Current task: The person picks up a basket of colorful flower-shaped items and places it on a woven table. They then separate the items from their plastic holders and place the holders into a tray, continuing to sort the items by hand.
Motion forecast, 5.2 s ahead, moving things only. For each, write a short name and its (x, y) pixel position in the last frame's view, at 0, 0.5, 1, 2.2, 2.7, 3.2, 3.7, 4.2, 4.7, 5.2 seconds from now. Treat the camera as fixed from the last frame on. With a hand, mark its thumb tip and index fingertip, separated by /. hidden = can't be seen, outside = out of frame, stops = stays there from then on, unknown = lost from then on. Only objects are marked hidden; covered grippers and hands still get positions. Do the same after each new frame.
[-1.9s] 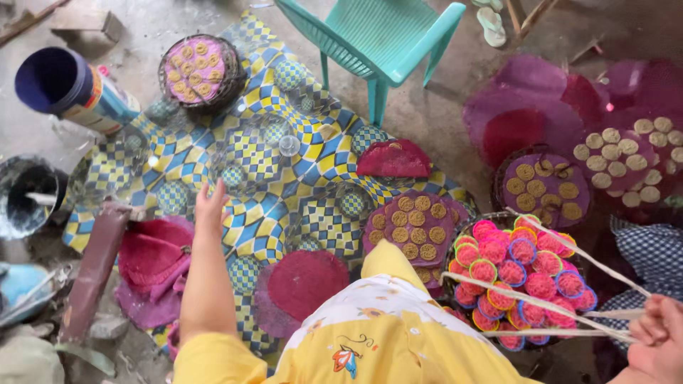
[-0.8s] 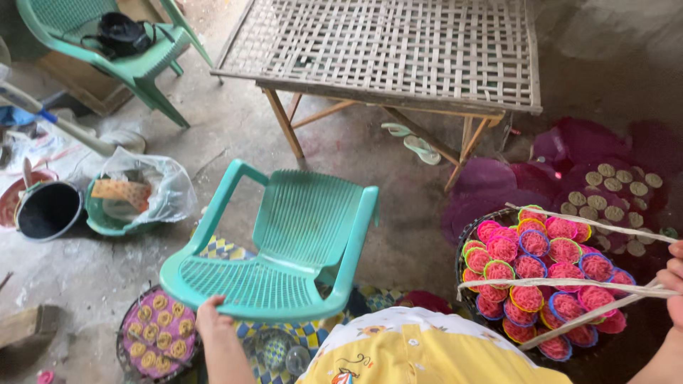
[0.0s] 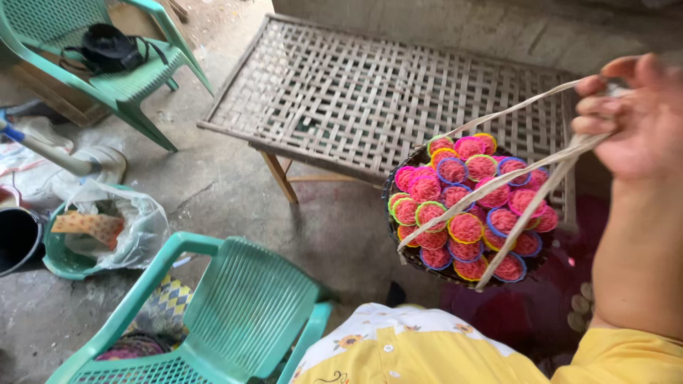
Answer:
round dark woven basket with white straps: (467, 213) (392, 101) (369, 58) (379, 114) (380, 108) (379, 101) (353, 96) (310, 84) (315, 52) (303, 95)
pile of pink cakes in colorful molds: (472, 208) (391, 97) (372, 61) (380, 105) (382, 101) (400, 86) (416, 68) stops
pink flower-shaped cake: hidden hidden hidden hidden hidden hidden hidden (423, 159) (423, 159) (426, 173)
left hand: (167, 365)/(150, 366) (220, 250)/(199, 245) (382, 137)/(377, 113) (326, 132)/(331, 136) (336, 122)/(336, 119) (339, 110)/(332, 108) (313, 102)/(305, 99) (250, 132)/(249, 128) (256, 123)/(259, 120) (276, 143)/(275, 138)
right hand: (647, 66)/(615, 74) outside (424, 39)/(412, 43) (416, 162)/(416, 157) (420, 160)/(425, 153) (417, 163)/(419, 152) (396, 171)/(393, 171) (461, 165)/(460, 160) (492, 126)/(490, 119) (421, 189)/(432, 169)

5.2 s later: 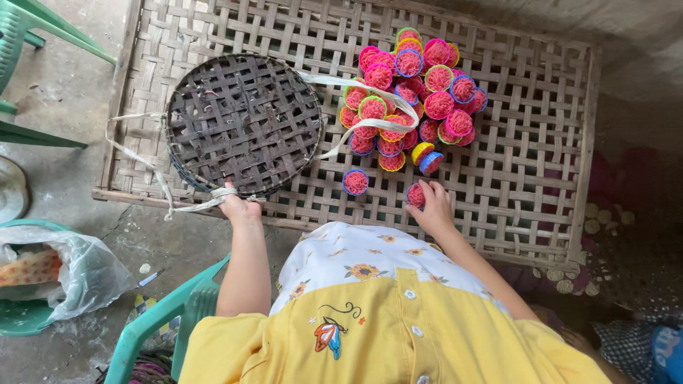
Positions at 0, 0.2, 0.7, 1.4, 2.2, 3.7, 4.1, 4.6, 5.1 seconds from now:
round dark woven basket with white straps: (245, 126) (237, 125) (216, 101) stops
blue plastic mold: (416, 195) (411, 194) (378, 179) (353, 170) (141, 108) stops
blue plastic mold: (355, 182) (355, 182) (355, 182) (365, 186) (373, 190) (225, 95) stops
yellow plastic mold: (422, 151) (422, 151) (422, 151) (422, 151) (422, 151) (383, 185) (365, 185) (378, 174) (392, 154)
blue plastic mold: (431, 163) (431, 163) (431, 163) (431, 163) (431, 163) (399, 186) (412, 192) (396, 184) (413, 173)
pink flower-shaped cake: (416, 195) (412, 194) (381, 179) (404, 174) (427, 170) stops
pink flower-shaped cake: (355, 182) (355, 182) (355, 182) (367, 188) (374, 191) hidden hidden hidden hidden
pink flower-shaped cake: hidden hidden hidden hidden hidden (389, 183) (370, 184) (379, 167) (388, 151)
left hand: (221, 175)/(219, 167) (208, 172)/(204, 168) (327, 168)/(334, 159) (351, 160)/(349, 151) (378, 203)/(377, 170) (382, 207)/(385, 166) (373, 206)/(376, 163) (386, 198)/(382, 166) (387, 168)/(383, 151)
right hand: (409, 206)/(421, 180) (403, 207)/(412, 180) (374, 196)/(387, 170) (413, 173)/(410, 168) (389, 200)/(389, 191) (393, 201)/(401, 175) (414, 194)/(410, 178) (387, 192)/(390, 178) (403, 166)/(402, 162)

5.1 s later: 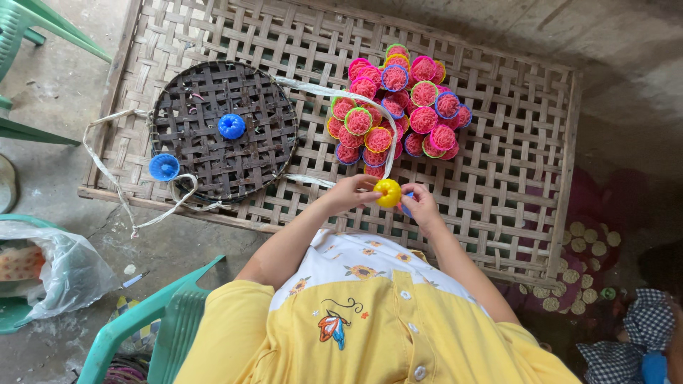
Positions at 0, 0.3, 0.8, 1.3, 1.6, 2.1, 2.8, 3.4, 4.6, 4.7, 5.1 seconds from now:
yellow plastic mold: (387, 193) (374, 175) (242, 104) stops
blue plastic mold: (407, 205) (404, 200) (422, 198) (374, 182) (374, 194) (376, 194) (375, 181) (371, 180) (389, 145) (371, 133) (177, 74)
pink flower-shaped cake: (383, 193) (388, 184) (395, 167) stops
pink flower-shaped cake: hidden hidden hidden (390, 177) (392, 181) (394, 186) (391, 173) hidden (406, 174) (412, 169) (419, 146)
left hand: (382, 199)/(378, 181) (382, 181)/(377, 170) (323, 151)/(289, 123) (386, 207)/(387, 161) (379, 219)/(386, 171) (382, 220)/(380, 180) (371, 211)/(371, 186) (363, 185)/(367, 201) (371, 200)/(367, 164) (359, 184)/(344, 154) (297, 150)/(262, 126)
right hand: (397, 196)/(397, 192) (396, 191)/(395, 188) (423, 177)/(420, 182) (391, 193)/(391, 181) (377, 208)/(377, 198) (390, 204)/(388, 199) (380, 207)/(379, 198) (371, 207)/(372, 200) (398, 190)/(396, 183) (397, 189)/(401, 177) (407, 149)/(436, 121)

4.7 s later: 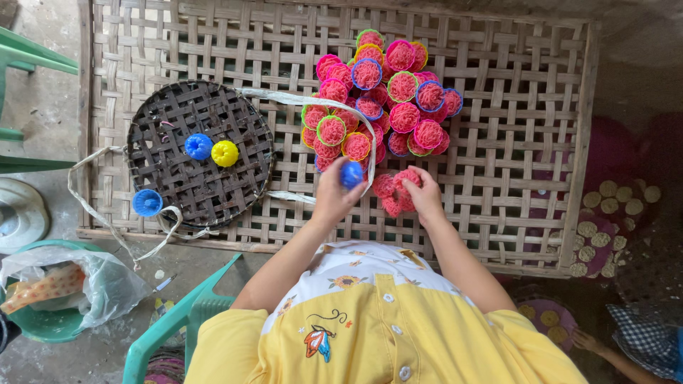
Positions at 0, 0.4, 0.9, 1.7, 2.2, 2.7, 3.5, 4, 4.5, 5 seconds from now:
blue plastic mold: (351, 174) (164, 137) stops
green plastic mold: (419, 148) (418, 139) (384, 190) (329, 167) (197, 159) stops
pink plastic mold: (428, 134) (424, 127) (398, 186) (417, 186) (395, 181) (395, 188) (376, 183) (366, 193) stops
pink flower-shaped cake: (407, 181) (408, 162) stops
pink flower-shaped cake: hidden hidden (404, 184) (403, 187) (394, 188) (384, 189) hidden hidden (375, 188) (375, 188)
left hand: (362, 185)/(344, 157) (297, 158)/(259, 141) (375, 180)/(385, 181) (328, 158)/(322, 153) (387, 200)/(392, 170) (384, 210)/(388, 172) (384, 193)/(384, 170) (369, 169)/(380, 184) (366, 169)/(379, 188) (376, 174)/(379, 185)
right hand: (403, 181)/(407, 167) (410, 139)/(437, 107) (388, 196)/(405, 165) (421, 185)/(419, 173) (399, 179)/(400, 171) (401, 184)/(401, 175) (390, 189)/(388, 183) (372, 204)/(368, 189) (385, 190)/(382, 185) (375, 197)/(374, 183)

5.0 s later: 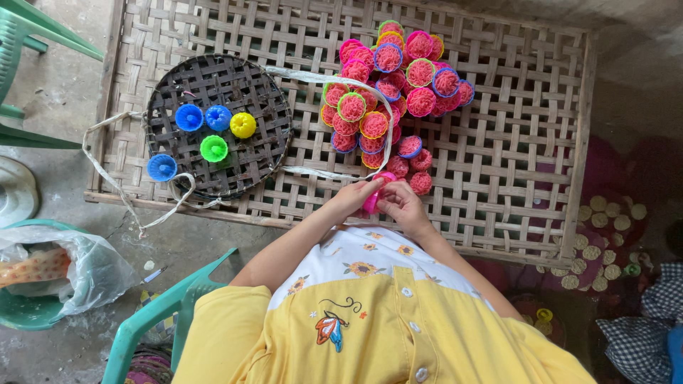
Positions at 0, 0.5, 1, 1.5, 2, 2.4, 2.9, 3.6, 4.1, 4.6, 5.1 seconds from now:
pink plastic mold: (372, 198) (371, 196) (381, 199) (384, 197) (383, 186) (238, 151) (238, 160) stops
pink plastic mold: hidden hidden hidden hidden hidden (396, 165) (383, 172) (313, 148) (205, 104) stops
blue plastic mold: (410, 146) (410, 146) (410, 146) (410, 146) (410, 146) (410, 146) (410, 146) (410, 146) (414, 144) (387, 163) (378, 152)
pink flower-shaped cake: (380, 195) (382, 196) (383, 194) (385, 192) (386, 189) (354, 187) stops
pink flower-shaped cake: hidden hidden hidden hidden hidden hidden (383, 175) (395, 182) (396, 165) stops
pink flower-shaped cake: hidden hidden hidden hidden hidden hidden (409, 144) (409, 144) (410, 143) (389, 168) (395, 157)
left hand: (381, 181)/(383, 193) (372, 182)/(373, 179) (377, 216)/(386, 170) (370, 215)/(391, 173) (368, 204)/(374, 156) (289, 151)/(251, 120) (373, 177)/(381, 167) (321, 148)/(310, 142) (329, 153)/(319, 141) (375, 158)/(387, 154) (380, 150)/(378, 151)
right hand: (379, 204)/(379, 190) (391, 198)/(388, 191) (383, 201)/(383, 192) (379, 199)/(381, 184) (393, 191)/(397, 182) (375, 183)/(380, 169) (394, 175)/(395, 164) (393, 186)/(396, 177) (405, 152)/(411, 134) (392, 185)/(392, 166) (398, 157)/(396, 150)

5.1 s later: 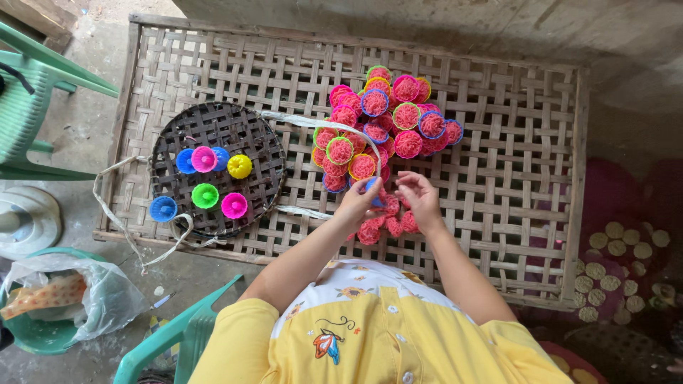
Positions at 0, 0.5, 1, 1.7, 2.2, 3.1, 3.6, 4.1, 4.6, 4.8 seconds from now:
blue plastic mold: (372, 190) (375, 190) (251, 160) (248, 142) stops
yellow plastic mold: hidden hidden hidden (376, 217) (338, 194) (216, 169) stops
pink plastic mold: (408, 144) (408, 144) (405, 145) (388, 214) (411, 217) (421, 225) (400, 209) (389, 204) (385, 209) (377, 205)
pink flower-shaped cake: (388, 196) (394, 186) (414, 193) stops
pink flower-shaped cake: hidden hidden hidden hidden (410, 201) (431, 206) (437, 196) stops
pink flower-shaped cake: hidden hidden hidden hidden hidden hidden (401, 207) (389, 207) (380, 214) (386, 206)
left hand: (380, 182)/(379, 181) (381, 180)/(377, 182) (281, 166)/(239, 154) (386, 214)/(390, 203) (354, 197)/(342, 179) (424, 236)/(421, 197) (397, 196)/(400, 195) (389, 192)/(389, 202) (381, 201)/(382, 197) (369, 191)/(375, 191)
right hand: (398, 189)/(395, 182) (404, 193)/(402, 187) (396, 170)/(392, 145) (390, 231)/(396, 208) (426, 213)/(419, 195) (439, 203)/(423, 201) (424, 206)/(428, 189) (394, 212)/(394, 203) (391, 212)/(390, 204) (399, 209)/(399, 203)

